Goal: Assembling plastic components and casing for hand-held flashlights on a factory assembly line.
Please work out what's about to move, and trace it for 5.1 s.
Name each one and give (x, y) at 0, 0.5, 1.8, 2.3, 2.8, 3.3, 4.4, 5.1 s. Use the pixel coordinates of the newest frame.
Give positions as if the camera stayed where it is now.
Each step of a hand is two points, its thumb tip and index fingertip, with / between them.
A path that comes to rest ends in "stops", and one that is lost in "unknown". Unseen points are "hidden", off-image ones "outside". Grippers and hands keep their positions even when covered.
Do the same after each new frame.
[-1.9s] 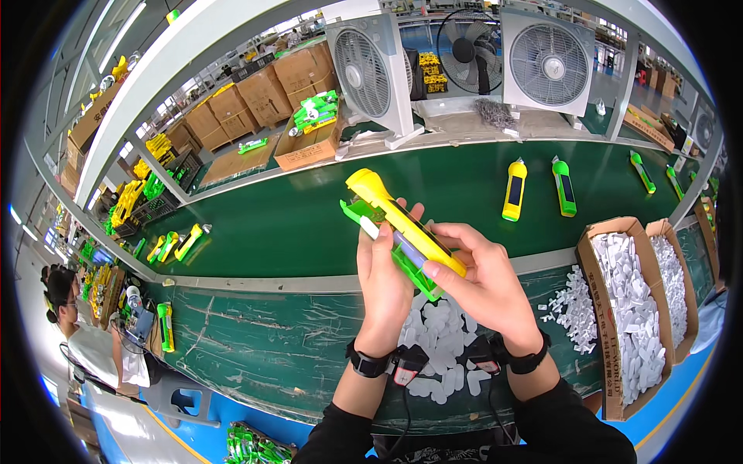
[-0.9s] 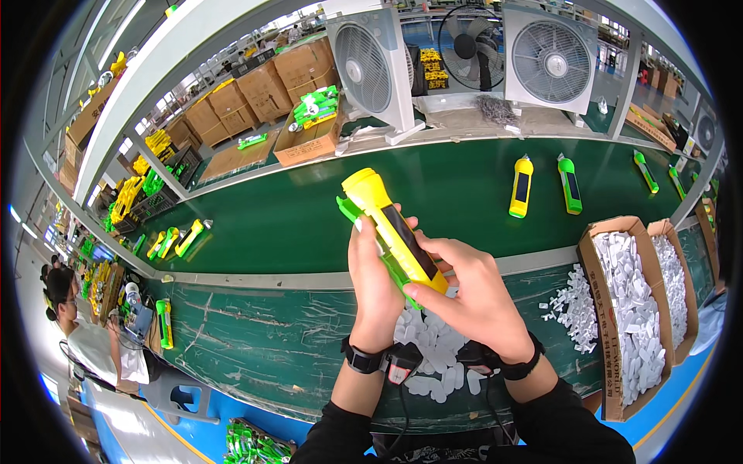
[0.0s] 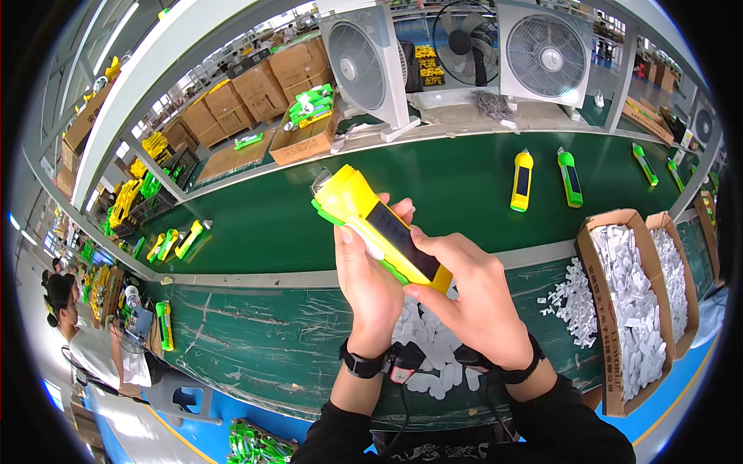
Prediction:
green and yellow flashlight: (382, 230) (382, 245) (398, 242) (380, 242) (420, 236) (442, 246) (458, 252) (431, 245)
small white switch button: hidden hidden hidden hidden hidden (528, 277) (470, 245) (438, 231)
left hand: (334, 228)/(366, 196) (371, 230)/(374, 191) (380, 211)/(401, 205) (352, 231)/(395, 195) (401, 207)/(422, 206) (452, 238)/(450, 216) (470, 252)/(462, 226) (435, 241)/(436, 221)
right hand: (414, 290)/(421, 237) (418, 308)/(419, 262) (417, 228)/(384, 251) (396, 262)/(356, 261) (541, 298)/(542, 281) (529, 287)/(524, 280) (472, 242)/(486, 208) (441, 230)/(441, 198)

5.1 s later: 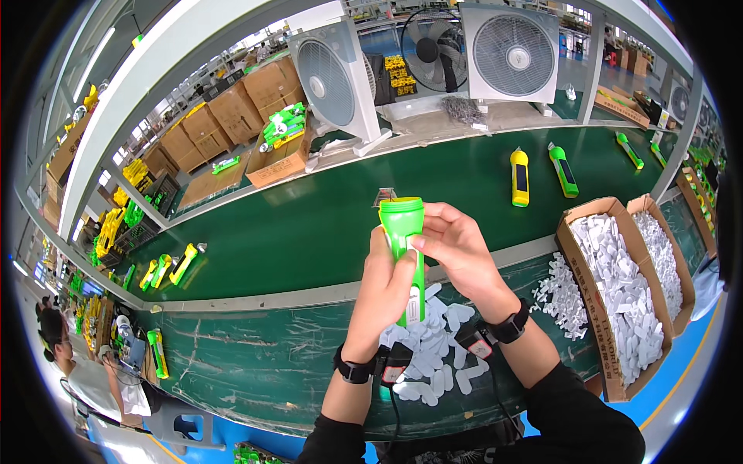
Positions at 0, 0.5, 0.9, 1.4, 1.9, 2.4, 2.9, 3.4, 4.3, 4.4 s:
green and yellow flashlight: (405, 255) (407, 257) (408, 255) (406, 254) (406, 256) (414, 256) (394, 245) (415, 203) (499, 195) (499, 198)
small white switch button: (411, 241) (406, 242) (406, 242) (405, 242) (403, 244) (409, 243) (377, 230) (393, 183) hidden hidden
left hand: (409, 251)/(409, 232) (405, 252)/(408, 233) (405, 251)/(406, 235) (401, 243)/(397, 231) (399, 247)/(401, 231) (406, 248)/(406, 234) (378, 230)/(387, 212) (373, 235)/(374, 222) (312, 402)/(293, 366) (310, 405)/(290, 367)
right hand: (414, 240)/(411, 209) (408, 243)/(411, 217) (413, 241)/(407, 211) (417, 230)/(405, 207) (404, 242)/(407, 212) (410, 241)/(411, 212) (420, 229)/(401, 228) (453, 215)/(418, 207) (499, 223)/(509, 199) (495, 227)/(510, 198)

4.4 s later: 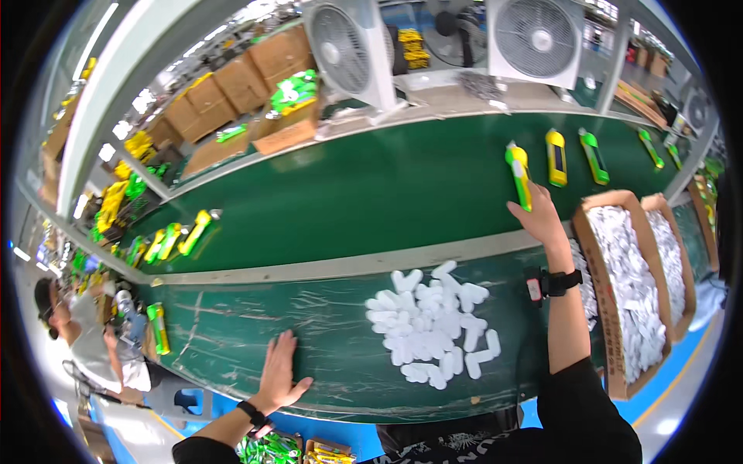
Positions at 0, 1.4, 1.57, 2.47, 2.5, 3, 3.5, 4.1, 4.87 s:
green and yellow flashlight: (519, 176) hidden hidden (559, 191) stops
left hand: (313, 380)/(294, 340) (298, 380)/(285, 340) (298, 383)/(286, 343) (296, 364)/(291, 333) (298, 363)/(293, 332) (222, 290)/(294, 242) (347, 283)/(354, 228) (349, 273)/(373, 234) (345, 271)/(372, 234)
right hand: (513, 206)/(528, 178) (521, 376)/(531, 327) (523, 378)/(533, 328) (531, 259)/(503, 273) (535, 241)/(506, 262) (554, 230)/(499, 211) (538, 255)/(495, 216) (528, 238)/(482, 221) (527, 232)/(480, 220)

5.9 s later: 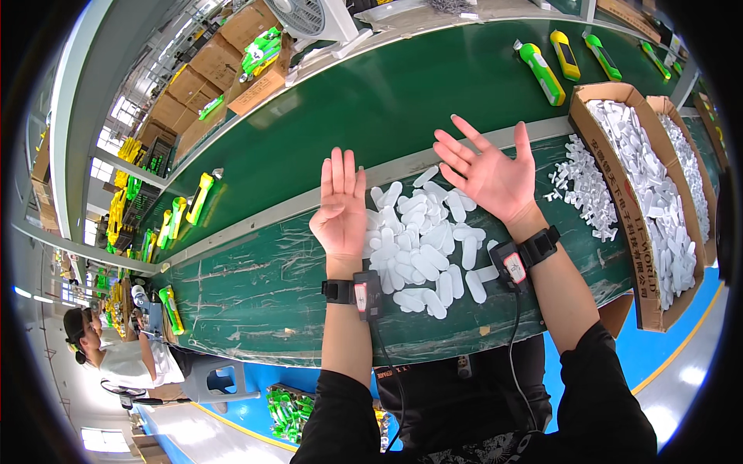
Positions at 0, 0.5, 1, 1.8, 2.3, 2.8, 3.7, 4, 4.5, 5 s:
left hand: (338, 204)/(330, 155) (325, 188)/(322, 161) (329, 182)/(329, 160) (345, 185)/(336, 159) (349, 187)/(338, 159) (349, 186)/(338, 158) (354, 184)/(341, 156) (352, 184)/(339, 157) (346, 189)/(337, 161) (325, 199)/(324, 165)

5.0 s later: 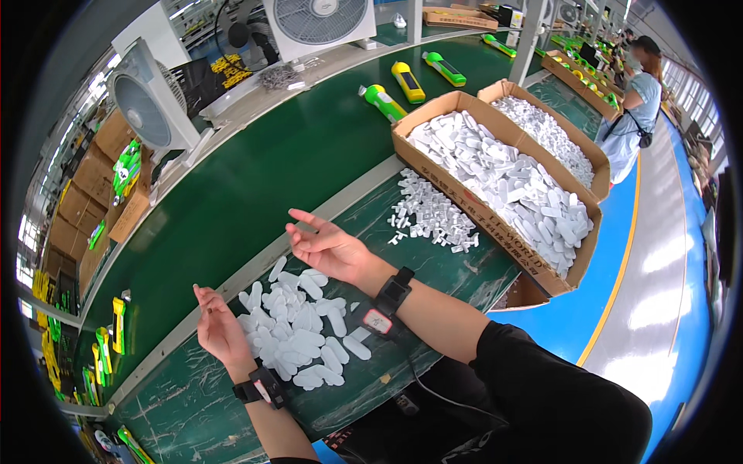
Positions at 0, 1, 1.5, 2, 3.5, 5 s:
open cardboard box with few white parts: (520, 296) (520, 296) (520, 296) (520, 296) hidden (537, 296)
left hand: (205, 316)/(195, 283) (196, 314)/(193, 283) (195, 311)/(194, 282) (194, 309)/(196, 283) (154, 310)/(159, 293) (175, 309)/(181, 286)
right hand: (306, 246)/(293, 212) (318, 211)/(307, 192) (554, 218)/(563, 200) (572, 214)/(592, 200) (533, 305)/(539, 305) (546, 300)/(548, 304)

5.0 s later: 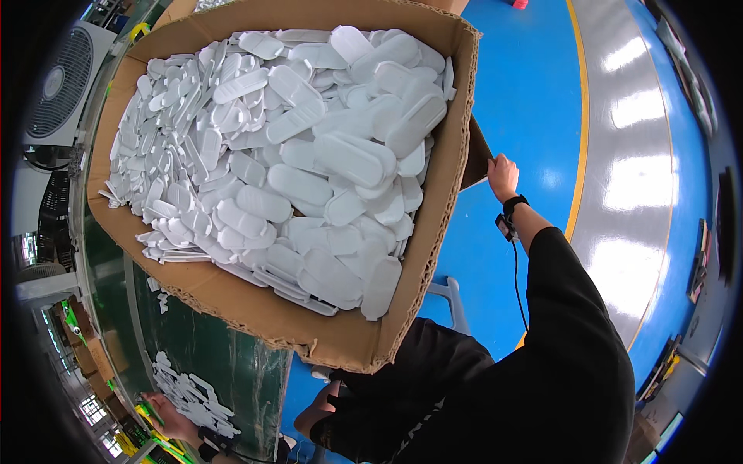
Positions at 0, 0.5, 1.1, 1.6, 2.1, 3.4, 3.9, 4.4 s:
green and yellow flashlight: (152, 446) (152, 446) (152, 446) (152, 446) (145, 424) (137, 451) (138, 432) (138, 427)
open cardboard box with few white parts: (475, 157) (464, 179) (422, 240) stops
left hand: (152, 416)/(144, 394) (157, 374)/(150, 356) (151, 411)/(143, 412) (169, 436)/(155, 437) (164, 415)/(156, 412) (147, 402)/(140, 389) (149, 389)/(144, 373) (149, 389)/(140, 372)
right hand: (489, 160)/(494, 163) (542, 135)/(536, 133) unknown

